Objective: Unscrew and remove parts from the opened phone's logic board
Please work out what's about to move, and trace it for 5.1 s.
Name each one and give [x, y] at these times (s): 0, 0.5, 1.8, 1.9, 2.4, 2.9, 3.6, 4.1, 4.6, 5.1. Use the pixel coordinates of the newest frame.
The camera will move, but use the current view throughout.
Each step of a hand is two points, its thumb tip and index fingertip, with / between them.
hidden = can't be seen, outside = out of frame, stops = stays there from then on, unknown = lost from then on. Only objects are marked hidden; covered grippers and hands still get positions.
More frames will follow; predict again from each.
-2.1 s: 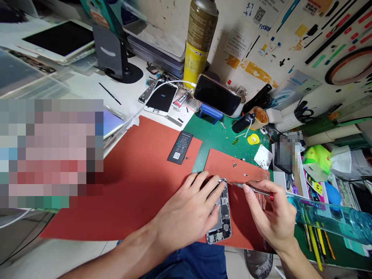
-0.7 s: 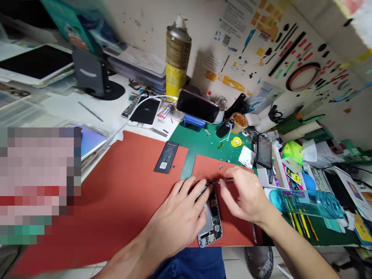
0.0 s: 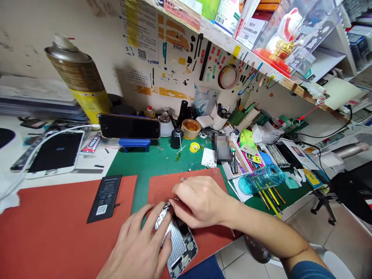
silver precision screwdriver with red cap: hidden hidden [181, 195] [182, 195] [185, 195] [189, 197] [182, 203] [184, 202] [184, 200] [245, 198]
right hand: [175, 201]/[177, 204] [175, 200]/[176, 204] [176, 196]/[176, 200] [177, 195]/[177, 198] [182, 193]/[184, 195] [186, 195]/[189, 196] [185, 207]/[175, 208] [181, 202]/[180, 207] [177, 199]/[178, 204] [238, 197]/[244, 198]

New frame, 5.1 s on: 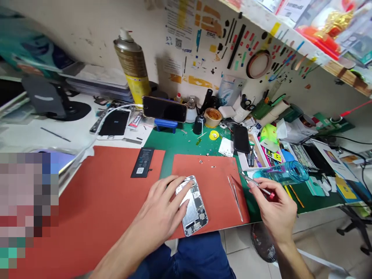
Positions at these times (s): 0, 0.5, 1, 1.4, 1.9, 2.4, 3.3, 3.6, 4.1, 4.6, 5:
silver precision screwdriver with red cap: [258, 187] [248, 195] hidden hidden hidden hidden hidden hidden hidden hidden hidden
left hand: [185, 199]/[191, 185] [180, 199]/[185, 200] [174, 206]/[177, 206] [173, 209]/[176, 211] [175, 209]/[177, 209] [173, 203]/[181, 193] [170, 208]/[178, 200] [171, 206]/[179, 191] [171, 205]/[179, 189] [171, 206]/[178, 191] [170, 207]/[178, 198]
right hand: [251, 185]/[257, 187] [250, 197]/[247, 195] [227, 175]/[222, 176] [218, 166]/[214, 170] [211, 170]/[210, 176] [191, 175]/[188, 183] [187, 180]/[183, 189] [187, 182]/[183, 188] [187, 182]/[182, 188] [187, 183]/[182, 189] [198, 178]/[197, 186]

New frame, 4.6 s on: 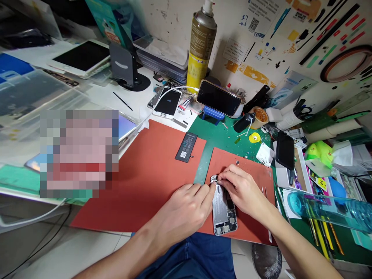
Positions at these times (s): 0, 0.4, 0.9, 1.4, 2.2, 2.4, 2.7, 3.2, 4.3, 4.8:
small metal bracket: [238, 163] [238, 163] [238, 163] [238, 163] [238, 159] [237, 162] [216, 177] [214, 176] [219, 176] hidden
left hand: [206, 197]/[215, 185] [207, 199]/[214, 192] [205, 199]/[215, 191] [208, 202]/[214, 196] [209, 201]/[213, 204] [208, 200]/[213, 199] [208, 195]/[214, 190] [207, 194]/[215, 188] [208, 193]/[217, 183] [205, 194]/[215, 185]
right hand: [223, 179]/[217, 184] [237, 179]/[234, 186] [266, 175]/[264, 179] [258, 171]/[254, 174] [240, 162]/[237, 165] [238, 164]/[237, 168] [223, 174]/[220, 182] [224, 175]/[216, 180] [224, 172]/[221, 177] [271, 189]/[267, 191]

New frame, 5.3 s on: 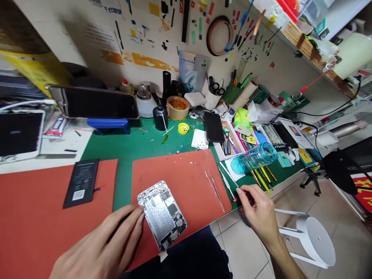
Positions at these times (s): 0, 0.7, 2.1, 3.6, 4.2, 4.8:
silver precision screwdriver with red cap: [227, 184] [241, 191] [200, 160] [170, 195] [169, 196] [177, 181]
right hand: [240, 190]/[238, 193] [238, 192]/[242, 190] [190, 158]/[206, 151] [166, 200]/[177, 179] [165, 200]/[176, 180] [167, 187]/[179, 166]

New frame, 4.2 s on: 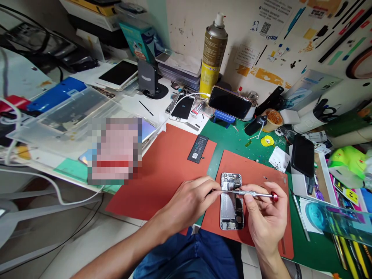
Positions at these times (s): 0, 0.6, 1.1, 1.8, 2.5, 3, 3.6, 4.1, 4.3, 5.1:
silver precision screwdriver with red cap: [249, 193] [267, 187] [252, 178] [247, 177] [241, 171] [240, 171] [288, 175] [280, 173] [267, 188] [249, 192]
left hand: [219, 190]/[221, 194] [226, 198]/[227, 186] [226, 195]/[227, 177] [226, 195]/[227, 178] [224, 195]/[223, 184] [223, 194]/[222, 184] [224, 193]/[226, 178] [225, 194]/[228, 178] [222, 192]/[224, 183] [218, 191]/[219, 195]
right hand: [248, 196]/[264, 185] [257, 186]/[282, 177] [246, 179]/[261, 167] [242, 179]/[246, 166] [234, 167]/[234, 166] [236, 168]/[234, 163] [288, 174]/[298, 172] [280, 174]/[289, 171] [270, 189]/[279, 183] [253, 196]/[264, 189]

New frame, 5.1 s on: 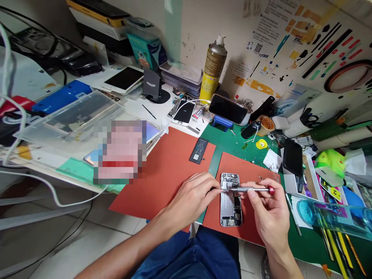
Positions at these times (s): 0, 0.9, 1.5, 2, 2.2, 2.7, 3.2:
silver precision screwdriver with red cap: [246, 189] [250, 190] [244, 175] [243, 174] [242, 174] [236, 171] [236, 169]
left hand: [219, 189]/[219, 193] [222, 194]/[219, 190] [225, 198]/[228, 183] [225, 198]/[228, 183] [224, 197]/[228, 183] [223, 198]/[223, 190] [223, 198]/[224, 190]
right hand: [251, 192]/[260, 186] [252, 190]/[261, 184] [244, 178]/[248, 170] [242, 177]/[246, 169] [241, 176]/[242, 168] [232, 169]/[232, 168] [233, 167]/[231, 163]

